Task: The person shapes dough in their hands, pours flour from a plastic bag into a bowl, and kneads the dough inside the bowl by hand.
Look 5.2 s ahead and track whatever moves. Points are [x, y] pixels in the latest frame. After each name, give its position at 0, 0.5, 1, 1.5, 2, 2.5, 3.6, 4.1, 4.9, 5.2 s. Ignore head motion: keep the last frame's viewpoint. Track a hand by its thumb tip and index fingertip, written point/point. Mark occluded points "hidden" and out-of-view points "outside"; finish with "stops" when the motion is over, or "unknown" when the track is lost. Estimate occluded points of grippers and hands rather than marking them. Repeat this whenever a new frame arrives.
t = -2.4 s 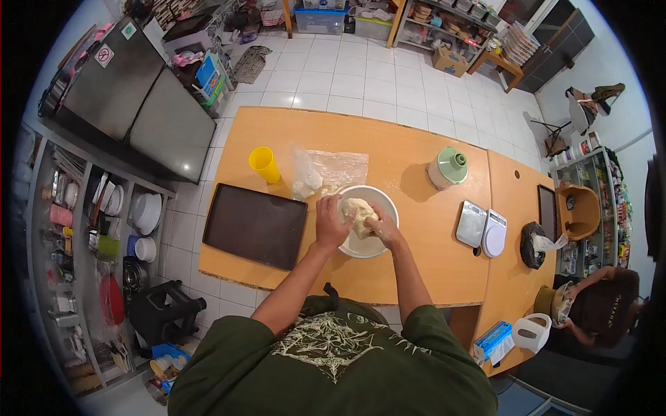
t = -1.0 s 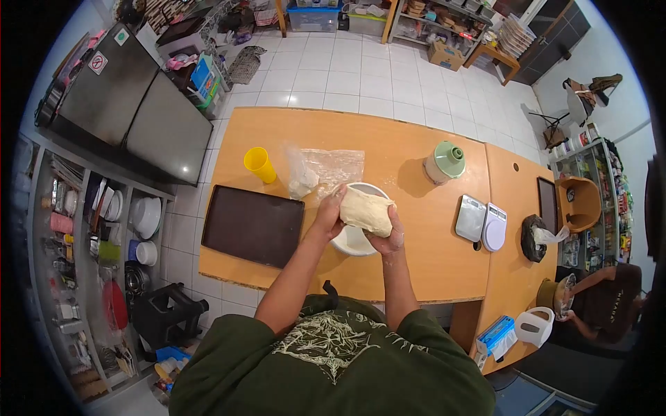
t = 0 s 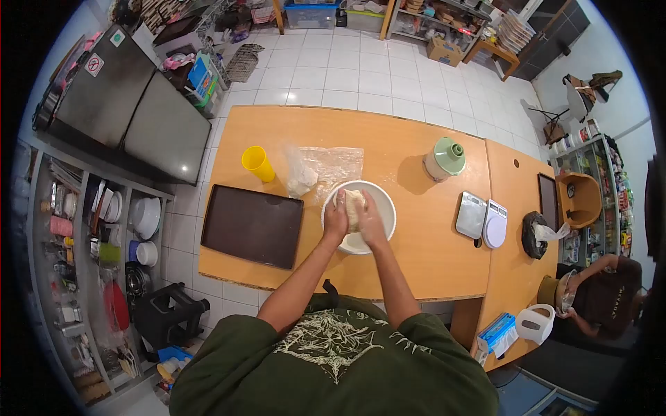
left hand: [338, 189]/[345, 192] [342, 183]/[350, 191] [334, 178]/[346, 182] [329, 179]/[353, 182] [345, 187]/[354, 198] [338, 193]/[357, 192] [327, 175]/[337, 181] [327, 170]/[336, 177] [348, 183]/[362, 185] [349, 190]/[362, 193]
right hand: [356, 200]/[360, 198] [368, 193]/[364, 194] [386, 192]/[373, 190] [377, 189]/[360, 188] [383, 194]/[367, 190] [371, 187]/[365, 186] [386, 189]/[378, 188] [402, 188]/[388, 187] [374, 185]/[362, 192] [374, 186]/[372, 199]

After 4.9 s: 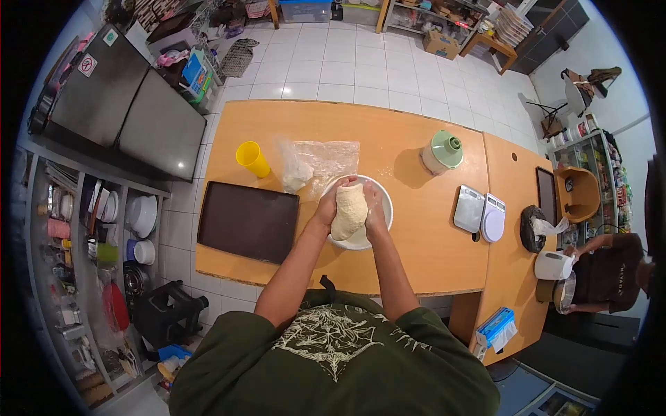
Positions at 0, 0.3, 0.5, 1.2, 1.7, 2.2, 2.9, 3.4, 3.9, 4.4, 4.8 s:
left hand: [343, 178]/[357, 179] [344, 184]/[358, 188] [336, 182]/[351, 187] [330, 188]/[341, 189] [332, 183]/[344, 189] [323, 182]/[333, 185] [334, 188]/[349, 190] [335, 194]/[355, 196] [331, 192]/[350, 191] [328, 190]/[338, 191] [329, 184]/[343, 184]
right hand: [370, 180]/[357, 187] [370, 181]/[367, 194] [373, 186]/[365, 188] [353, 201]/[360, 195] [371, 194]/[364, 199] [390, 190]/[380, 198] [373, 183]/[370, 188] [383, 184]/[369, 175] [365, 181]/[367, 176] [348, 196]/[354, 192] [367, 189]/[357, 201]

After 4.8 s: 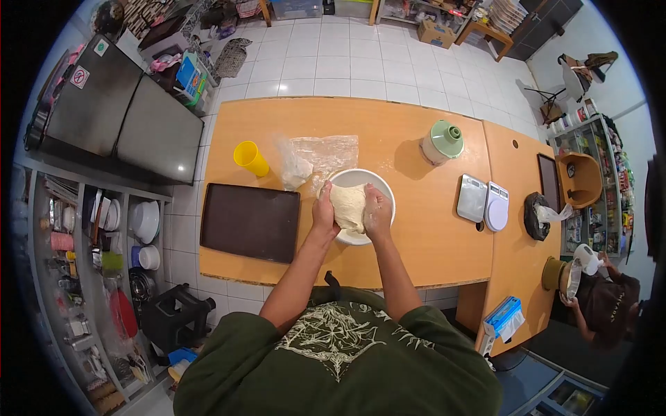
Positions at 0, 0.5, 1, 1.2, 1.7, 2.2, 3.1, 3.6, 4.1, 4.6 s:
left hand: [329, 180]/[343, 179] [341, 178]/[364, 182] [343, 184]/[355, 185] [339, 185]/[358, 185] [326, 177]/[345, 180] [332, 175]/[349, 176] [336, 177]/[353, 180] [338, 188]/[359, 187] [330, 183]/[346, 183] [342, 179]/[361, 179]
right hand: [368, 183]/[359, 196] [381, 178]/[363, 182] [371, 180]/[351, 182] [363, 177]/[353, 175] [348, 191]/[357, 184] [370, 180]/[361, 184] [378, 180]/[358, 183] [371, 176]/[377, 178] [347, 193]/[362, 182] [377, 179]/[358, 180]

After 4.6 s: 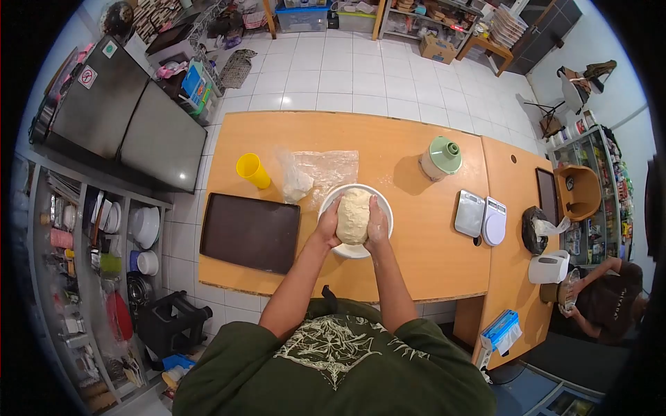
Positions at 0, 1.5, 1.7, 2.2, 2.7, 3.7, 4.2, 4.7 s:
left hand: [341, 193]/[360, 194] [321, 192]/[339, 186] [337, 188]/[355, 186] [343, 199]/[356, 198] [341, 202]/[357, 207] [340, 193]/[359, 197] [341, 186]/[340, 183] [336, 200]/[360, 194]
right hand: [375, 194]/[357, 195] [365, 201]/[362, 200] [379, 194]/[364, 196] [376, 192]/[358, 209] [368, 195]/[369, 194] [371, 195]/[353, 196] [368, 191]/[349, 195] [359, 192]/[360, 186]

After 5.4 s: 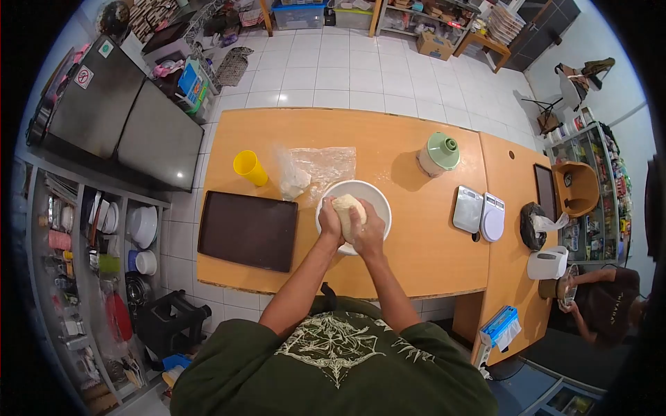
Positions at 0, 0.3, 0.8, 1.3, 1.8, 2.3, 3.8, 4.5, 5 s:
left hand: [328, 195]/[340, 195] [344, 189]/[364, 192] [340, 187]/[354, 187] [330, 196]/[350, 197] [335, 187]/[347, 198] [333, 178]/[340, 186] [341, 194]/[340, 198] [360, 208]/[327, 177] [357, 216]/[332, 175]
right hand: [354, 205]/[357, 197] [380, 191]/[364, 195] [382, 188]/[361, 194] [356, 192]/[367, 178] [358, 193]/[355, 198] [371, 186]/[348, 192] [354, 197]/[358, 192] [352, 197]/[350, 197] [343, 215]/[343, 217]

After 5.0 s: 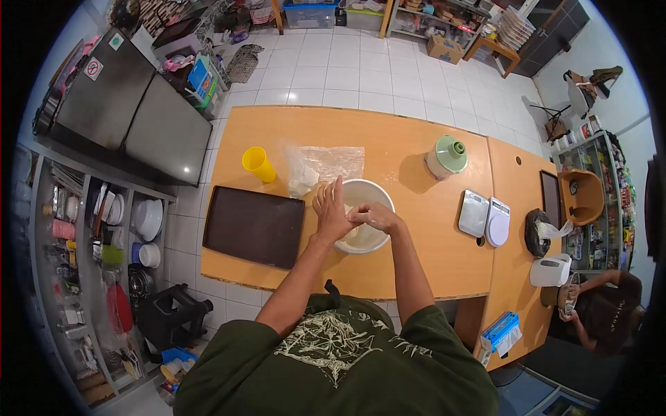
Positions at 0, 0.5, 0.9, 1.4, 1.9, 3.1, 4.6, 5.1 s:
clear plastic bag of flour: [302, 175] [302, 175] [302, 175] [296, 168] [300, 172] [322, 176] [316, 193] [314, 196]
left hand: [363, 216]/[340, 175] [356, 213]/[340, 183] [317, 196]/[308, 190] [295, 180]/[278, 163] [290, 175]/[287, 173] [304, 161]/[306, 168] [302, 204]/[299, 191] [296, 198]/[294, 188]
right hand: [350, 214]/[350, 216] [357, 205]/[361, 205] [347, 198]/[350, 190] [300, 183]/[302, 169] [304, 173]/[307, 171] [305, 209]/[316, 183] [327, 211]/[330, 197] [384, 189]/[379, 183]

